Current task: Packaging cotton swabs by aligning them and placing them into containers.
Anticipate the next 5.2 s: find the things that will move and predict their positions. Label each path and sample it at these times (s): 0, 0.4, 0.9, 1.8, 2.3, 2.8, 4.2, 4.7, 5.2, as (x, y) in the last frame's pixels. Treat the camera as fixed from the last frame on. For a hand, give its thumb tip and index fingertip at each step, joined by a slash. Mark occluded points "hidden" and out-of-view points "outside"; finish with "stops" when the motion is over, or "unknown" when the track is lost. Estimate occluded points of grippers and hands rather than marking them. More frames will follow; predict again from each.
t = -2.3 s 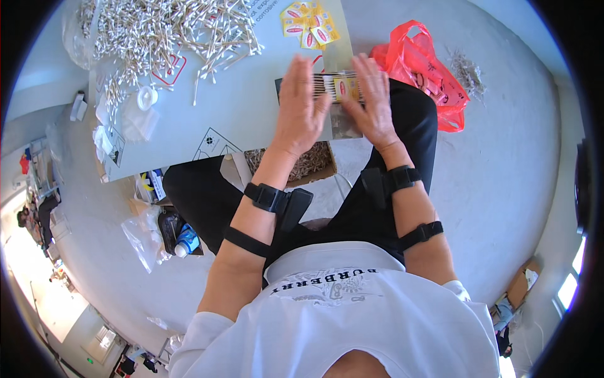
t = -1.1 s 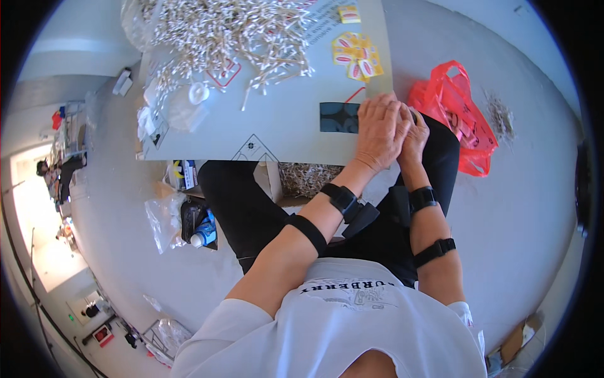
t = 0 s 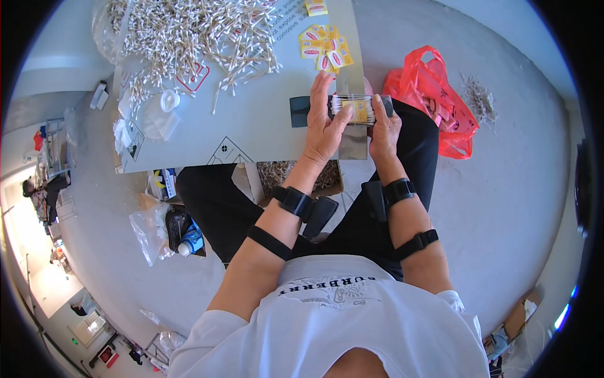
bunch of cotton swabs: hidden hidden (220, 95) (276, 111) (277, 118) stops
left hand: (353, 111)/(336, 78) (341, 103)/(323, 78) (218, 109)/(212, 107) (252, 111)/(251, 102) (234, 90)/(228, 86) (242, 107)/(239, 104) (262, 114)/(260, 112) (238, 91)/(229, 93) (248, 107)/(245, 106)
right hand: (374, 98)/(369, 99) (378, 98)/(370, 100) (334, 117)/(335, 106) (288, 124)/(286, 102) (285, 128)/(286, 113) stops

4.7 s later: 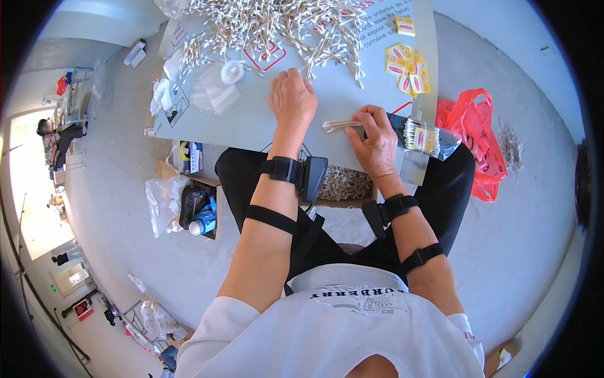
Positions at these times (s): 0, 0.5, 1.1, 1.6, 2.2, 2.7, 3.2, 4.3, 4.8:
left hand: (309, 82)/(299, 82) (316, 103)/(313, 100) (328, 112)/(328, 110) (325, 105)/(329, 97) (336, 88)/(333, 87) (326, 104)/(331, 95) stops

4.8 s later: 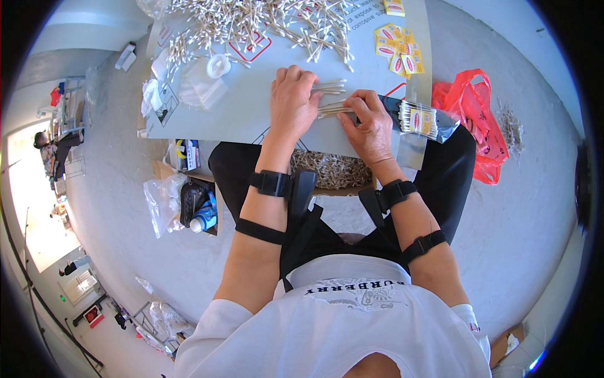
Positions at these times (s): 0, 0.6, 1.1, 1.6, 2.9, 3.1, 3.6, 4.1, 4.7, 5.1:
left hand: (317, 92)/(316, 86) (353, 114)/(334, 74) (357, 120)/(346, 77) (327, 119)/(327, 109) (339, 114)/(333, 97) (340, 115)/(334, 98) (340, 109)/(333, 92) (334, 97)/(333, 85) (334, 93)/(335, 86) (346, 75)/(337, 71)
right hand: (344, 117)/(348, 106) (370, 103)/(371, 93) (375, 97)/(375, 94) (366, 113)/(365, 105) (362, 109)/(361, 102) stops

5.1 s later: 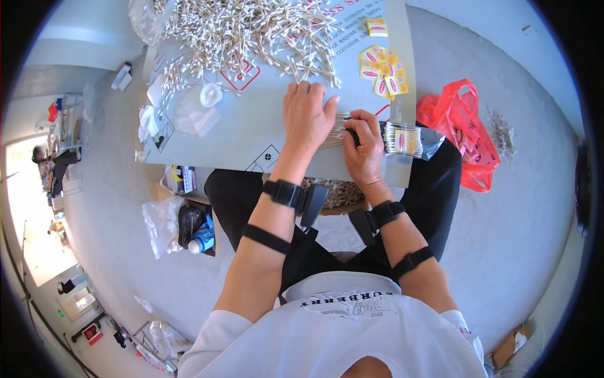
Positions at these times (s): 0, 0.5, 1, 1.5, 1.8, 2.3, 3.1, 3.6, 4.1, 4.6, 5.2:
bunch of cotton swabs: (330, 127) (328, 127) (329, 129) (334, 128) (332, 133) (329, 132) (338, 123) (343, 124) (341, 124) (342, 124) (350, 129)
left hand: (333, 100)/(324, 96) (320, 71)/(314, 73) (319, 106)/(322, 100) (325, 112)/(331, 106) (324, 115)/(327, 114) (324, 104)/(326, 91) (320, 102)/(309, 80) (358, 144)/(340, 101) (361, 159)/(349, 112) (361, 151)/(348, 109) (327, 100)/(328, 83)

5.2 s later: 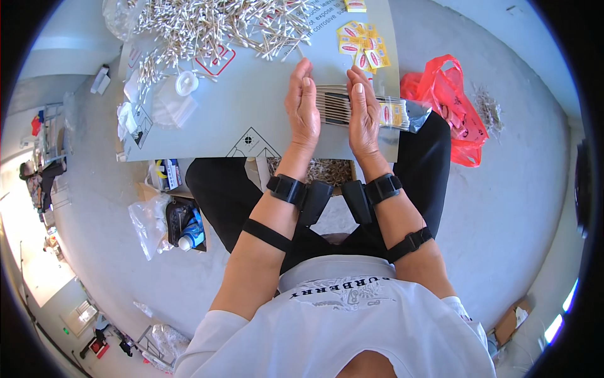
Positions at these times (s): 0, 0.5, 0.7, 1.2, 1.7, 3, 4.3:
bunch of cotton swabs: (332, 105) (337, 107) (337, 107) (339, 106) (342, 105) (362, 107) hidden
left hand: (307, 76)/(307, 60) (338, 112)/(326, 78) (347, 127)/(337, 88) (347, 127)/(336, 88) (351, 124)/(334, 86) (371, 132)/(356, 91) (368, 87)/(360, 69)
right hand: (359, 83)/(347, 73) (360, 109)/(360, 82) (354, 125)/(352, 87) (363, 118)/(365, 89) (376, 126)/(390, 90) (382, 125)/(393, 92) (410, 97)/(402, 95)

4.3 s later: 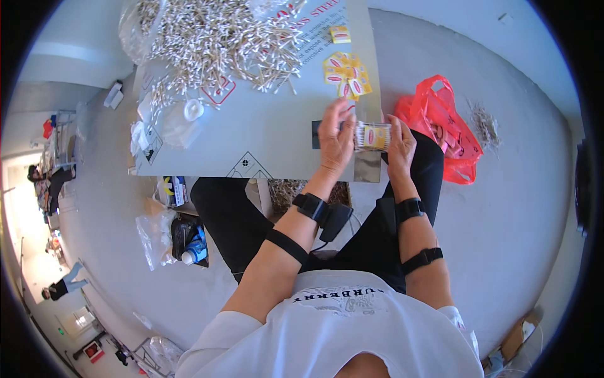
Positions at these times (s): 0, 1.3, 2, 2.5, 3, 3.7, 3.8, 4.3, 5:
left hand: (350, 114)/(344, 97) (283, 111)/(279, 106) (274, 110)/(269, 102) (277, 115)/(288, 98) (292, 124)/(295, 118) (289, 127)/(283, 116) (289, 125)/(282, 113) (263, 95)/(255, 90) (258, 97)/(253, 101)
right hand: (394, 120)/(387, 118) (310, 135)/(311, 132) (311, 134)/(312, 131) (310, 135)/(310, 132) (311, 136)/(311, 135) (310, 136)/(310, 134) (310, 136)/(310, 133) (310, 140)/(311, 121) (312, 139)/(311, 122)

